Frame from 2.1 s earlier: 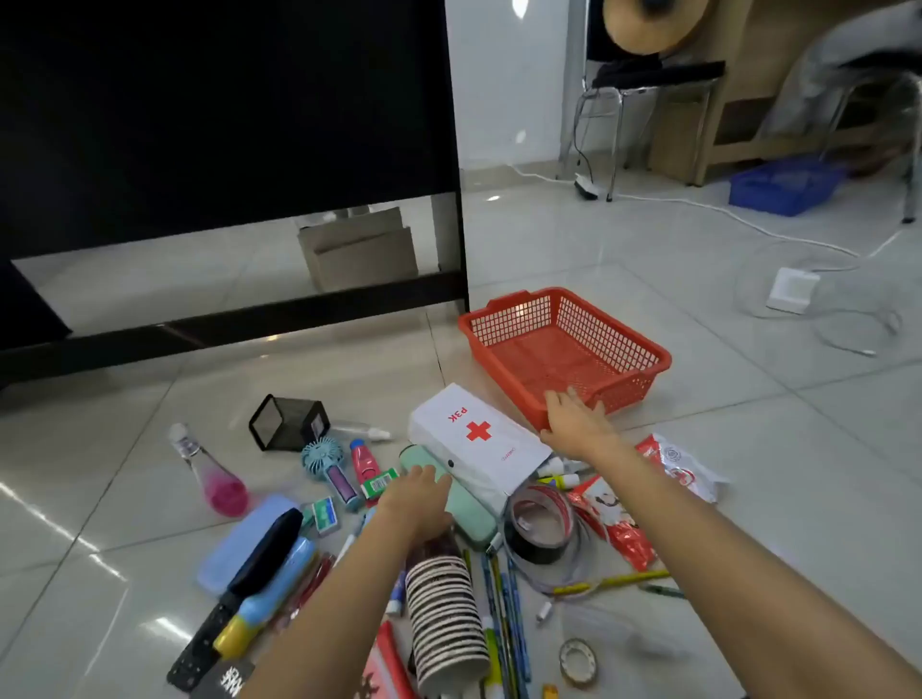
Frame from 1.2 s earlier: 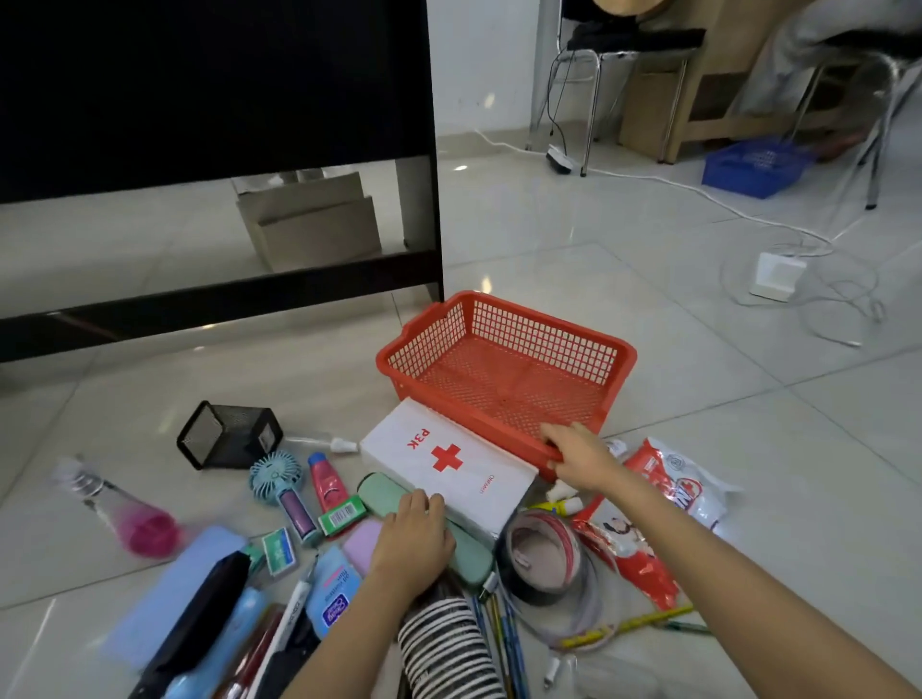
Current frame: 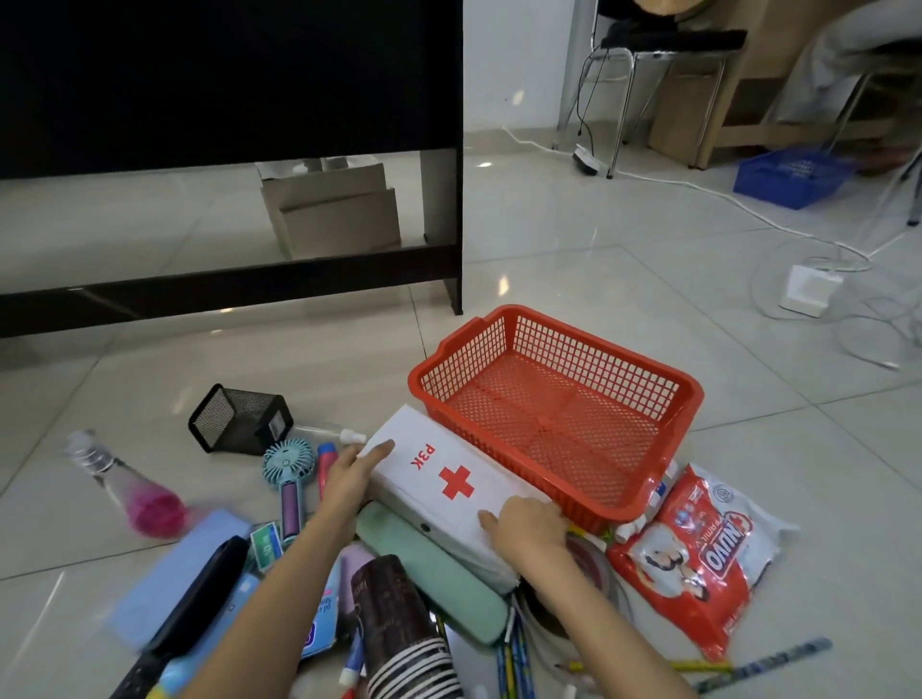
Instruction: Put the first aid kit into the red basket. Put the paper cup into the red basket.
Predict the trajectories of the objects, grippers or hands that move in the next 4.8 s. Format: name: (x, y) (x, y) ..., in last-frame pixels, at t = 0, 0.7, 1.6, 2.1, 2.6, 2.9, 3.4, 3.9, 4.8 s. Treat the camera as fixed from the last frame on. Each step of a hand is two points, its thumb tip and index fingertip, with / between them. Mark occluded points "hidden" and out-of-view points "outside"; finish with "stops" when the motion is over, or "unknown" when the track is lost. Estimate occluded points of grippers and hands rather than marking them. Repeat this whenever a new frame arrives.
red plastic basket: (555, 411) (555, 411) (555, 411) (478, 466) stops
white first aid kit: (454, 486) (483, 390) (454, 405) (450, 480) stops
stack of paper cups: (403, 641) (403, 641) (403, 641) outside (434, 641) (429, 484) (476, 425) (450, 418) (461, 408)
red and white snack bag: (702, 555) (702, 555) (702, 555) (702, 555) (702, 555) (702, 555) (702, 555) (702, 555) (779, 476)
left hand: (393, 447)/(376, 446) (387, 362)/(381, 379) (404, 504)/(376, 471) (462, 627)/(362, 558) (414, 557)/(354, 573) (430, 433)/(367, 455) (419, 501)/(408, 479) (425, 521)/(425, 500) (528, 596)/(515, 502)
right hand: (484, 504)/(513, 517) (553, 401)/(548, 398) (485, 463)/(470, 442) (525, 538)/(494, 502) (447, 586)/(483, 504) (453, 521)/(472, 466) (530, 448)/(523, 402) (488, 440)/(516, 393) (807, 453)/(800, 447)

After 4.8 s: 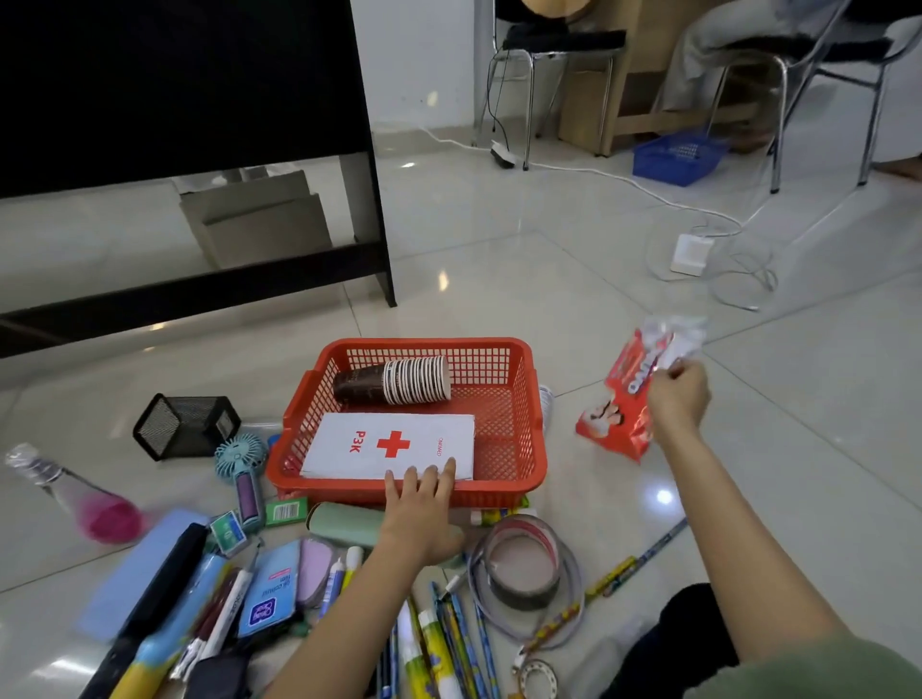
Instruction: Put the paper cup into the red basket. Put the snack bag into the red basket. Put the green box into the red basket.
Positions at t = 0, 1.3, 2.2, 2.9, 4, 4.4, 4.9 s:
red and white snack bag: (634, 389) (497, 415) (495, 409) (482, 405) stops
long mint green case: (353, 525) (353, 525) (353, 525) (353, 525) (414, 546) (397, 508) (366, 398)
left hand: (465, 526)/(448, 453) (465, 530)/(448, 454) (510, 465)/(489, 442) (394, 487)/(373, 469) (402, 539)/(404, 501) (419, 530)/(393, 481) (362, 464)/(336, 440)
right hand: (665, 375)/(663, 372) (491, 467)/(492, 440) (484, 439)/(504, 390) (508, 487)/(514, 446) (470, 556)/(453, 514) (437, 513)/(414, 453) (415, 390)/(406, 375)

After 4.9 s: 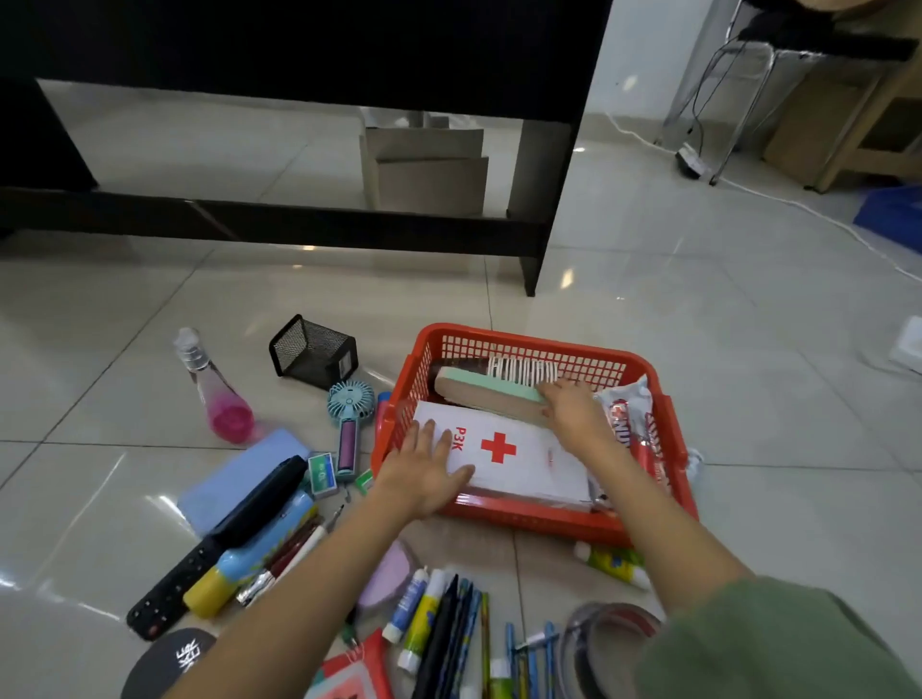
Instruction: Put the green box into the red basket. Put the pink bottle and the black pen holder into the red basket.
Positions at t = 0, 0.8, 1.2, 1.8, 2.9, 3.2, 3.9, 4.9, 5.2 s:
long mint green case: (497, 395) (486, 411) stops
pink bottle: (216, 392) (216, 392) (244, 417) (539, 380) (758, 458) (701, 501) (711, 349) (624, 420) (622, 420)
black mesh pen holder: (314, 355) (314, 355) (314, 355) (314, 355) (550, 303) (600, 361) (572, 386) stops
left hand: (469, 461)/(447, 422) (256, 387)/(213, 331) (252, 389)/(240, 355) (414, 270)/(389, 268) (556, 325)/(551, 306) (589, 386)/(605, 373) (562, 401)/(571, 387) (594, 449)/(619, 426) (576, 472)/(594, 459)
right hand: (545, 400)/(538, 380) (486, 440)/(504, 408) (484, 437)/(507, 403) (518, 349)/(522, 353) (762, 402)/(755, 425) (700, 449)/(689, 462) (696, 320)/(714, 315) (649, 448)/(611, 420) (632, 463)/(608, 436)

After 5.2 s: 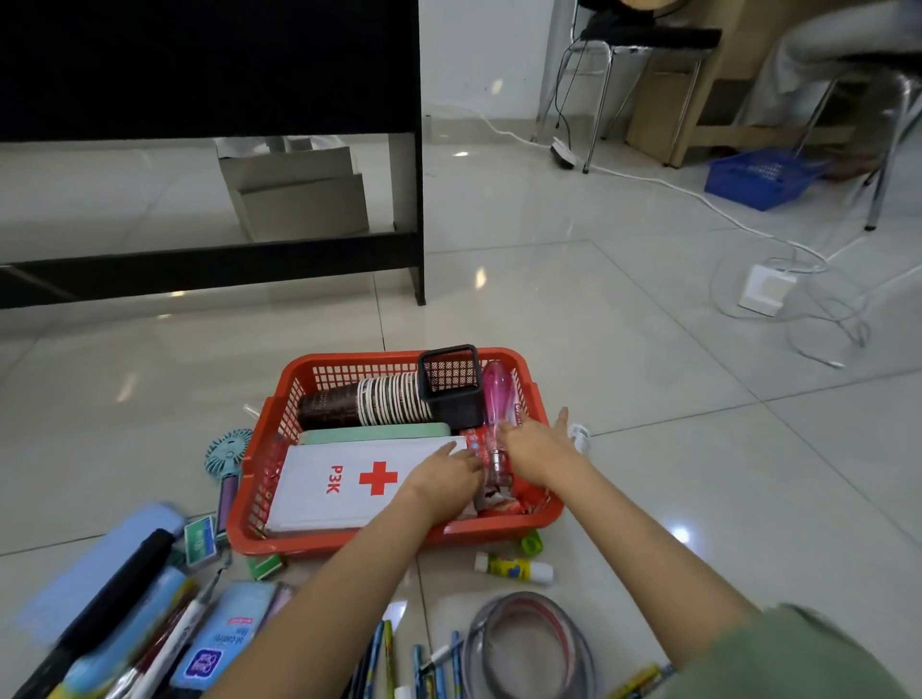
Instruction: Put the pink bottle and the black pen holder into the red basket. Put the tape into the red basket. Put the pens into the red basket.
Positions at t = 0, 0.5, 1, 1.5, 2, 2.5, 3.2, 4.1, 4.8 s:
large black tape roll: (527, 649) (522, 653) (497, 468) (472, 475) (479, 468) stops
bunch of pencils and glue sticks: (436, 672) (436, 672) (436, 672) (436, 672) (436, 672) (436, 645) (447, 653) (389, 527) (292, 535)
left hand: (467, 474)/(486, 456) (401, 647)/(435, 608) (378, 606)/(393, 544) (363, 573)/(388, 516) (415, 682)/(337, 616) outside outside (335, 656)/(385, 637) (248, 645)/(292, 621)
right hand: (516, 452)/(496, 431) (523, 623)/(558, 574) (531, 454)/(535, 423) (488, 473)/(481, 430) (513, 610)/(558, 574) outside (399, 691)/outside (331, 574)/(339, 562) (332, 516)/(332, 532)

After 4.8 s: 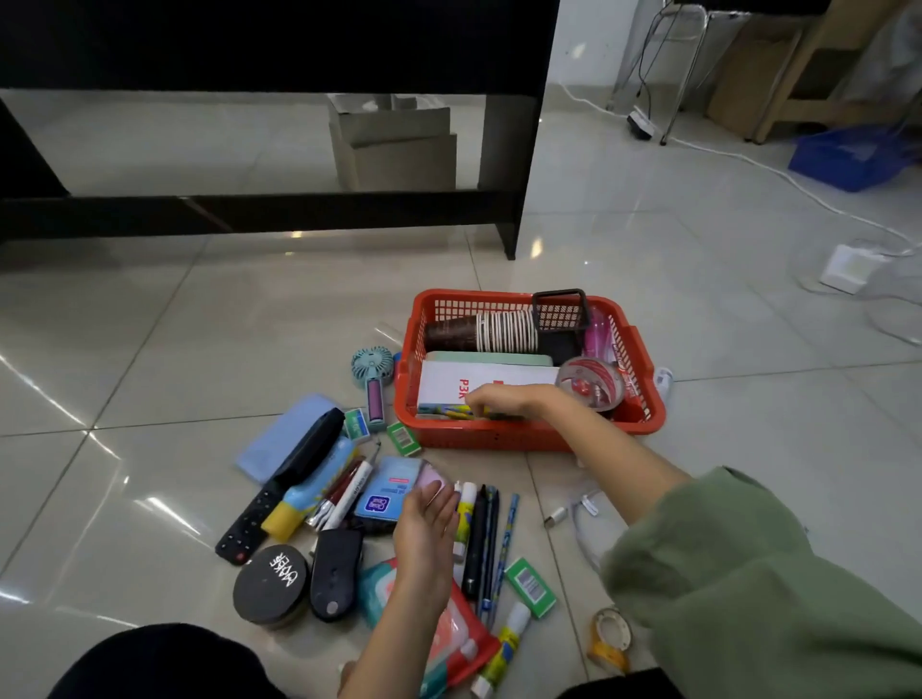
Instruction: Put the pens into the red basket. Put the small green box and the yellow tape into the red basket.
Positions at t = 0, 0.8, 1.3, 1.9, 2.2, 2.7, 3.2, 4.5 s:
bunch of pencils and glue sticks: (461, 409) (487, 416) stops
bunch of black pens and glue stick: (480, 536) (483, 533) (483, 519) (489, 392) (463, 383) (466, 400) (466, 392) (466, 392)
small green box: (530, 587) (530, 587) (530, 587) (530, 587) (530, 587) (530, 587) (530, 587) (552, 437)
left hand: (421, 488)/(441, 483) (461, 581)/(466, 544) (460, 590)/(453, 551) (431, 547)/(419, 513) (434, 539)/(428, 501) (436, 550)/(438, 513) (441, 551)/(442, 519) (496, 541)/(501, 515)
right hand: (474, 409)/(483, 415) (459, 524)/(502, 517) (481, 526)/(494, 516) (473, 404)/(484, 406) (458, 390)/(452, 367) (474, 373)/(478, 373) (479, 401)/(478, 378) (542, 442)/(544, 426)

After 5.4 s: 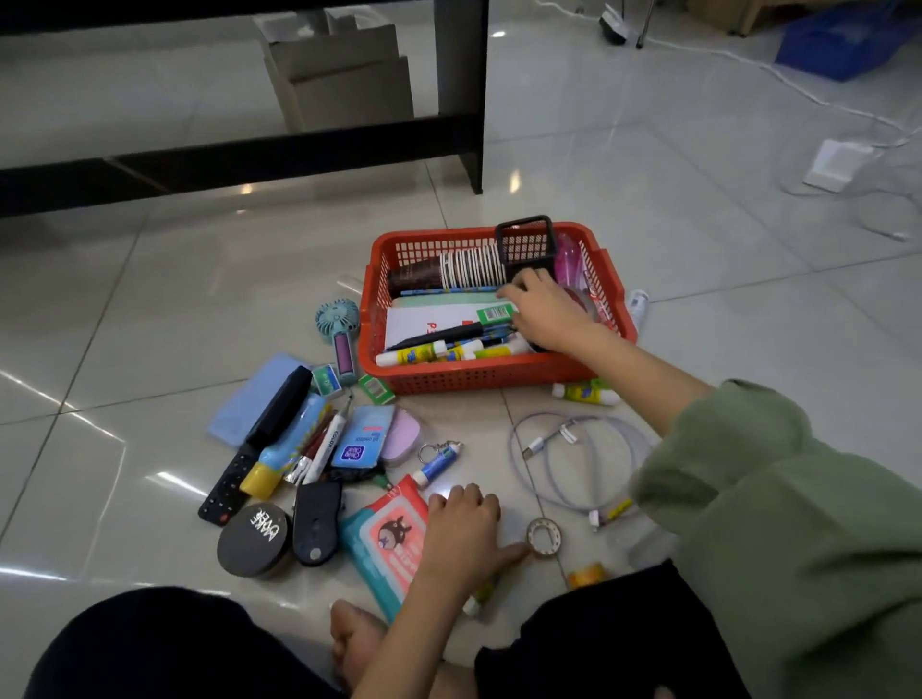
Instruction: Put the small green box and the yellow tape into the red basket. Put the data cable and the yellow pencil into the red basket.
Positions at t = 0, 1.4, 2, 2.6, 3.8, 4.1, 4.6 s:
small yellow tape roll: (543, 538) (501, 265) (447, 306) stops
coiled white data cable: (579, 461) (579, 461) (579, 461) (566, 465) (580, 377) (558, 382) (530, 337)
yellow pencil: (619, 509) (619, 509) (619, 509) hidden (749, 347) (636, 379) (579, 384)
left hand: (524, 537)/(491, 506) (468, 339)/(448, 312) (562, 485)/(572, 433) (578, 508)/(582, 488) (539, 378)/(561, 401) (526, 358)/(550, 374) (562, 355)/(551, 342)
right hand: (519, 312)/(502, 288) (487, 270)/(502, 257) (685, 447)/(650, 409) (644, 489)/(641, 457) (701, 298)/(675, 300) (595, 328)/(561, 334) (550, 308)/(519, 324)

